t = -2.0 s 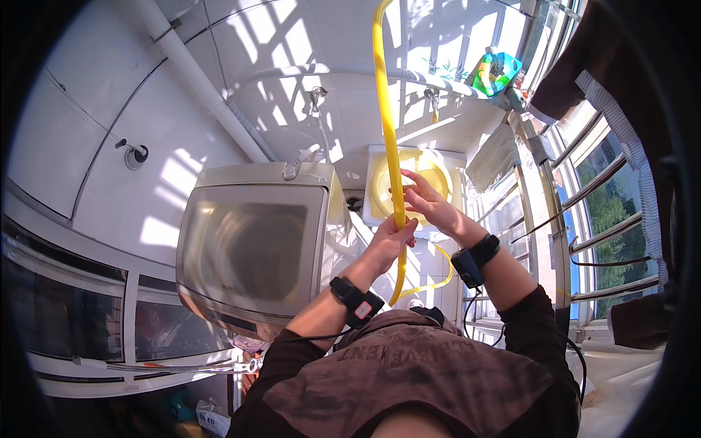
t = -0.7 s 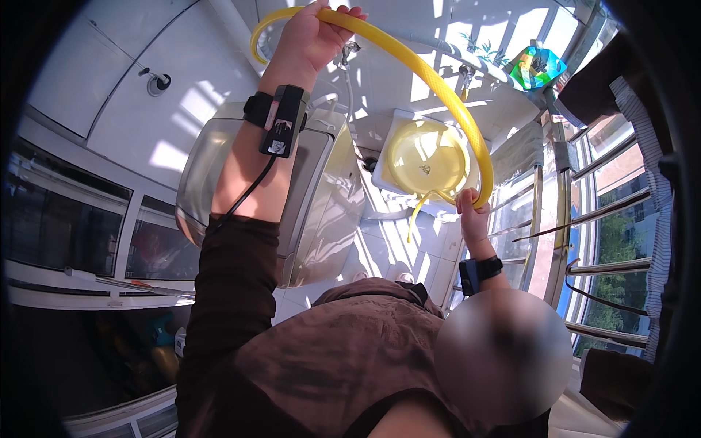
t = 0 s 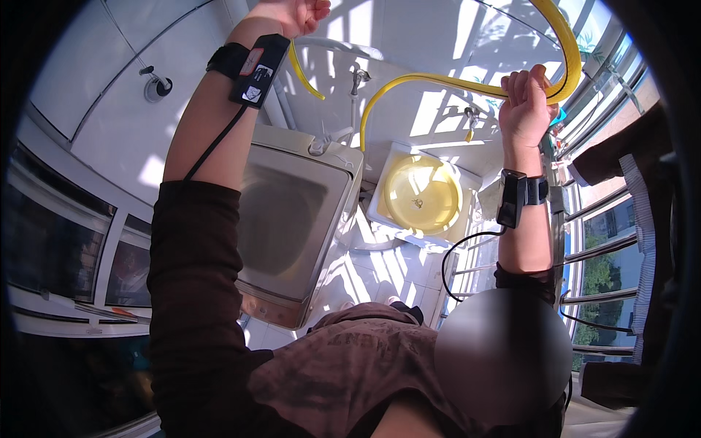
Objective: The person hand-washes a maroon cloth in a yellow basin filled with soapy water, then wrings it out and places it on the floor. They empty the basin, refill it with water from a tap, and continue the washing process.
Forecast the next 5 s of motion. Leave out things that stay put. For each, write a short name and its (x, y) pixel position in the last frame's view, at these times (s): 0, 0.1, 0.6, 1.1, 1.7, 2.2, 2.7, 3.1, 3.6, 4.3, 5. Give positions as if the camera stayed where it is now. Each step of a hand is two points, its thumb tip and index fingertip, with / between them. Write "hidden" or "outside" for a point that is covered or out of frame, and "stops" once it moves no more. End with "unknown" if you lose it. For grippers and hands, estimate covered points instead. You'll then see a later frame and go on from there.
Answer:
yellow hose: (556, 22) (499, 4) (378, 50) (359, 76) (362, 78) (373, 92) stops
yellow plastic basin: (422, 196) (422, 196) (422, 196) (422, 196) (422, 196) (422, 196) (422, 196) (422, 196) (421, 192) (444, 174) (448, 182)
left hand: outside outside/(310, 15) (295, 53)/(300, 66) (298, 81)/(304, 93) (291, 71)/(292, 76) (268, 150)/(270, 147) (312, 127)/(322, 126) (394, 201)/(392, 204) (396, 221)/(392, 223) (413, 211)/(409, 213) (416, 208)/(413, 209)
right hand: (529, 71)/(525, 81) (504, 67)/(502, 79) (424, 82)/(422, 89) (405, 95)/(400, 105) (386, 91)/(383, 96) (381, 107)/(385, 107) (471, 127)/(485, 127) (476, 132)/(482, 123) (481, 129)/(479, 118) (476, 133)/(476, 122) (484, 209)/(486, 215)

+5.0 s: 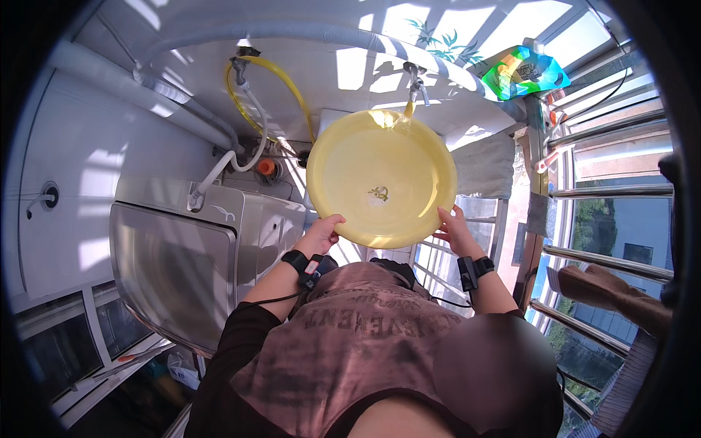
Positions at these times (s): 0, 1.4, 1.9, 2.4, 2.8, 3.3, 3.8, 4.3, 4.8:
yellow plastic basin: (381, 181) (387, 178) (371, 171) (363, 180) (378, 183) (379, 206) (361, 200) (368, 190) (383, 201)
left hand: (344, 215)/(343, 214) (342, 201)/(340, 203) (329, 209)/(324, 202) (321, 221)/(317, 213) (330, 192)/(324, 190) (341, 229)/(334, 226) (310, 194)/(309, 194) (344, 228)/(338, 222) (333, 208)/(329, 199)
right hand: (437, 205)/(444, 203) (438, 201)/(446, 190) (433, 129)/(439, 123) (414, 135)/(422, 123) (434, 192)/(438, 187) (424, 233)/(432, 228) (419, 215)/(423, 212) (416, 216)/(421, 214) (439, 213)/(438, 213)

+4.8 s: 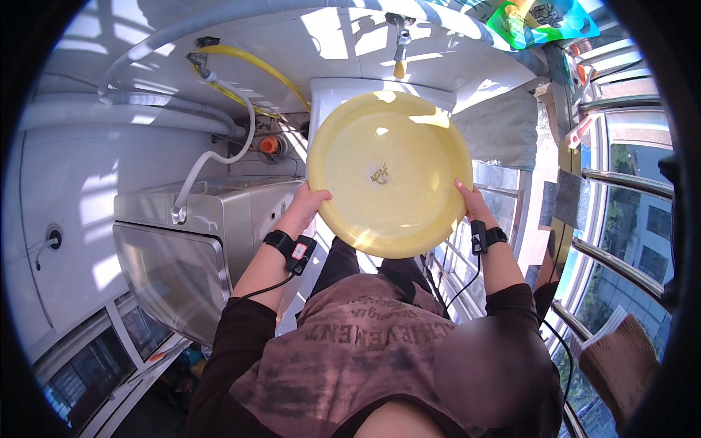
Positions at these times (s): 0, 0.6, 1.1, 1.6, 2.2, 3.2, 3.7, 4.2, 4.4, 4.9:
yellow plastic basin: (389, 174) (378, 174) (392, 172) (409, 149) (410, 138) (386, 131) (366, 131) (367, 122) (370, 122) (371, 130)
left hand: (329, 191)/(326, 180) (332, 215)/(328, 205) (330, 178)/(327, 169) (301, 222)/(301, 210) (268, 271)/(269, 259) (295, 224)/(299, 218) (332, 182)/(332, 176) (336, 175)/(334, 168) (335, 174)/(333, 167) (336, 179)/(335, 173)
right hand: (453, 184)/(453, 182) (436, 207)/(435, 203) (453, 182)/(448, 179) (442, 132)/(442, 137) (415, 110)/(429, 116) (443, 135)/(440, 135) (434, 98)/(461, 83) (408, 51)/(408, 34) (408, 50)/(404, 27) (404, 44)/(411, 39)

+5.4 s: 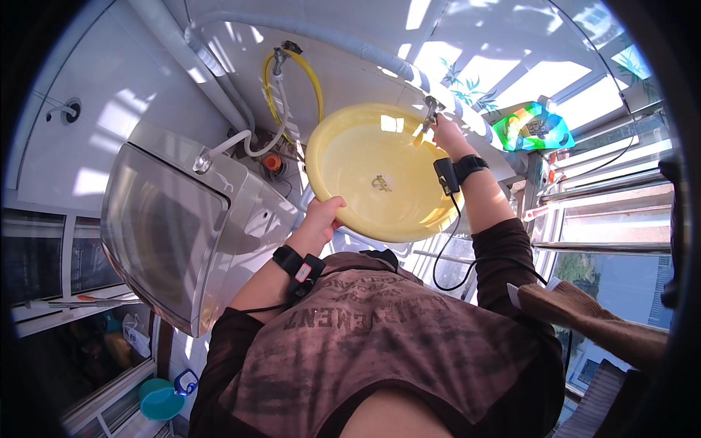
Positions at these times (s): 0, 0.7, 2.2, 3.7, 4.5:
metal tap handle: (435, 117) (434, 121) (434, 120) (439, 135) (439, 135)
left hand: (344, 201)/(341, 194) (342, 203)/(336, 190) (348, 195)/(339, 184) (342, 187)/(340, 176) (338, 182)/(338, 172)
right hand: (429, 125)/(434, 125) (424, 129)/(438, 124) (432, 123)/(425, 135) (409, 140)/(413, 152) (442, 160)/(456, 147)

